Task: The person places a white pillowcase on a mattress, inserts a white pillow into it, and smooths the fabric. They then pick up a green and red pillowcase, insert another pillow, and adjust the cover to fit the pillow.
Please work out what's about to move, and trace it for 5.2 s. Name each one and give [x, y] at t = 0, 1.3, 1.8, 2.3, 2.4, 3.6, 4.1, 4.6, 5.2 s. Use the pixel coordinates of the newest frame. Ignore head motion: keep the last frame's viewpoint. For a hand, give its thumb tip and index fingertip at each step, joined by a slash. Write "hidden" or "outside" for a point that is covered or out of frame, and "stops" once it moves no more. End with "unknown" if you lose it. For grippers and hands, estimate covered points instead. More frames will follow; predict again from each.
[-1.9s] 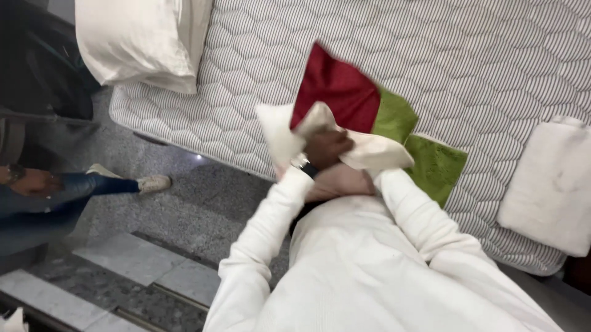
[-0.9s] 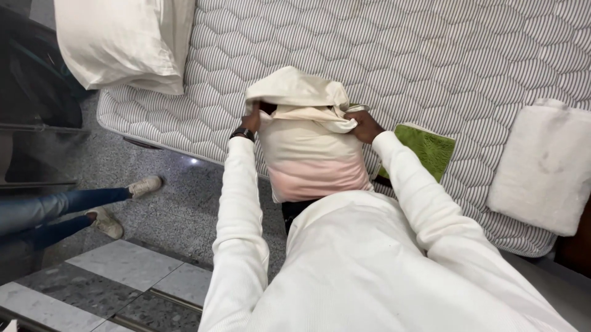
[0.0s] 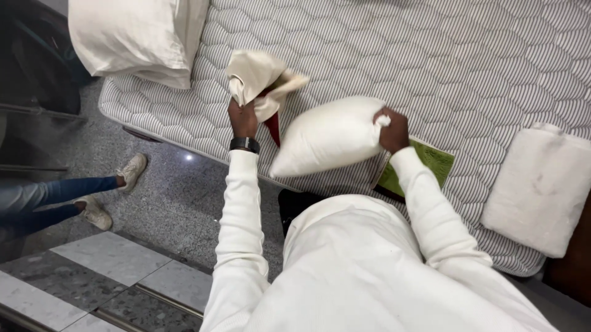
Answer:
red, green and cream pillowcase: [261, 83] [262, 121] [274, 103] [275, 110] [276, 109] [265, 125] [268, 120] [263, 90] [298, 73]
small white and pink pillow: [331, 136] [326, 137] [325, 150] [314, 156] [313, 156] [303, 154] [312, 151] [319, 104] [321, 137]
left hand: [250, 95]/[247, 87] [294, 114]/[282, 105] [299, 126]/[297, 114] [295, 145]/[289, 133] [294, 146]/[287, 133] [262, 178]/[248, 165] [283, 158]/[273, 139] [269, 127]/[276, 119] [263, 180]/[264, 180]
right hand: [381, 125]/[373, 121] [336, 134]/[335, 125] [294, 133]/[291, 119] [297, 134]/[289, 128] [299, 134]/[290, 130] [317, 148]/[319, 143] [320, 140]/[326, 140] [315, 132]/[328, 132] [347, 146]/[345, 143]

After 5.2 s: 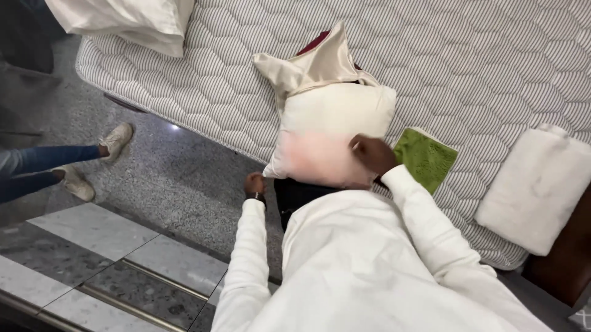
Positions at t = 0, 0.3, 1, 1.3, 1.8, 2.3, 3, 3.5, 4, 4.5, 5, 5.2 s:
red, green and cream pillowcase: [309, 66] [309, 66] [324, 78] [326, 90] [321, 89] [375, 81] [375, 81] [372, 80] [349, 93] [340, 105] [297, 94] [296, 79]
small white and pink pillow: [331, 134] [336, 136] [343, 144] [326, 149] [318, 144] [347, 131] [360, 145] [352, 141] [346, 150] [338, 154] [323, 138] [327, 119]
left hand: [262, 170]/[263, 170] [278, 129]/[270, 125] [335, 94]/[334, 92] [367, 126]/[372, 119] [348, 119]/[351, 112] [306, 102]/[296, 86] [335, 130]/[316, 133] [316, 107]/[311, 106] [304, 136]/[300, 132] [292, 146]/[290, 144] [273, 151]/[270, 150] [289, 138]/[280, 133]
right hand: [358, 146]/[356, 142] [388, 104]/[405, 100] [362, 135]/[363, 122] [353, 149]/[356, 136] [349, 129]/[362, 118] [386, 118]/[408, 112] [401, 128]/[413, 126] [396, 119]/[409, 118] [383, 119]/[384, 118] [378, 141]/[375, 132] [366, 139]/[363, 143] [364, 116]/[361, 115]

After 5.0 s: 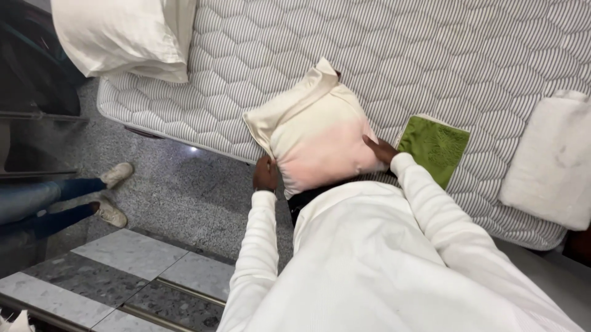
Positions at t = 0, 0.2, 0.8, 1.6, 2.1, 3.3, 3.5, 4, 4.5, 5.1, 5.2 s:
red, green and cream pillowcase: [291, 101] [286, 88] [319, 73] [329, 50] [372, 70] [280, 103] [276, 104] [285, 109] [282, 92] [310, 71] [310, 67]
small white and pink pillow: [321, 140] [320, 122] [325, 138] [346, 127] [348, 134] [297, 149] [298, 151] [307, 155] [305, 134] [318, 133] [316, 137]
left hand: [275, 160]/[272, 159] [287, 146]/[278, 141] [310, 120]/[285, 96] [360, 115]/[345, 81] [358, 113]/[353, 94] [303, 177]/[297, 146] [301, 169]/[296, 137] [302, 171]/[297, 144] [299, 161]/[281, 135] [280, 114]/[284, 108] [275, 113]/[282, 112]
right hand: [363, 135]/[363, 139] [354, 114]/[352, 114] [300, 167]/[301, 167] [361, 78]/[368, 76] [371, 118]/[375, 114] [310, 114]/[304, 109] [309, 130]/[306, 128] [351, 134]/[350, 133] [321, 142]/[324, 141] [304, 165]/[310, 154] [303, 154]/[309, 134]

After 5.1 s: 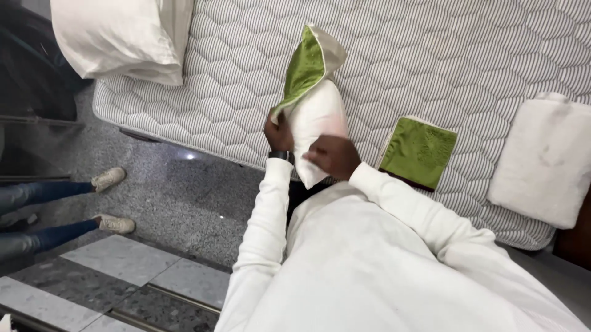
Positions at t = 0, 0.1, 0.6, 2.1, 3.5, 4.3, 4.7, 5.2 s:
red, green and cream pillowcase: [309, 66] [310, 62] [291, 61] [261, 82] [261, 82] [284, 75] [288, 74] [291, 86]
small white and pink pillow: [318, 127] [317, 131] [309, 121] [287, 134] [285, 131] [310, 135] [315, 134] [313, 141]
left hand: [280, 108]/[284, 103] [275, 108]/[282, 107] [266, 111]/[271, 111] [302, 156]/[273, 127] [291, 136]/[275, 111] [310, 115]/[289, 100] [306, 116]/[304, 101] [306, 118]/[310, 109]
right hand: [306, 157]/[311, 147] [305, 147]/[310, 127] [283, 127]/[282, 93] [289, 121]/[288, 102] [301, 123]/[306, 125] [314, 113]/[308, 98] [318, 92]/[313, 85] [320, 112]/[318, 106]

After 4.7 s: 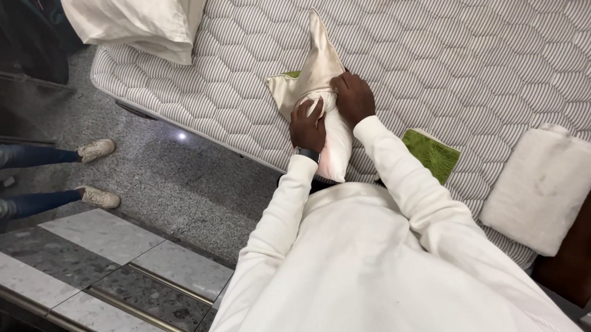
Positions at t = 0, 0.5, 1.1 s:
red, green and cream pillowcase: [309, 69] [311, 82] [317, 75]
left hand: [322, 115]/[323, 99] [321, 116]/[327, 107] [301, 104]/[298, 105]
right hand: [339, 91]/[334, 84] [338, 112]/[337, 105] [340, 123]/[347, 100]

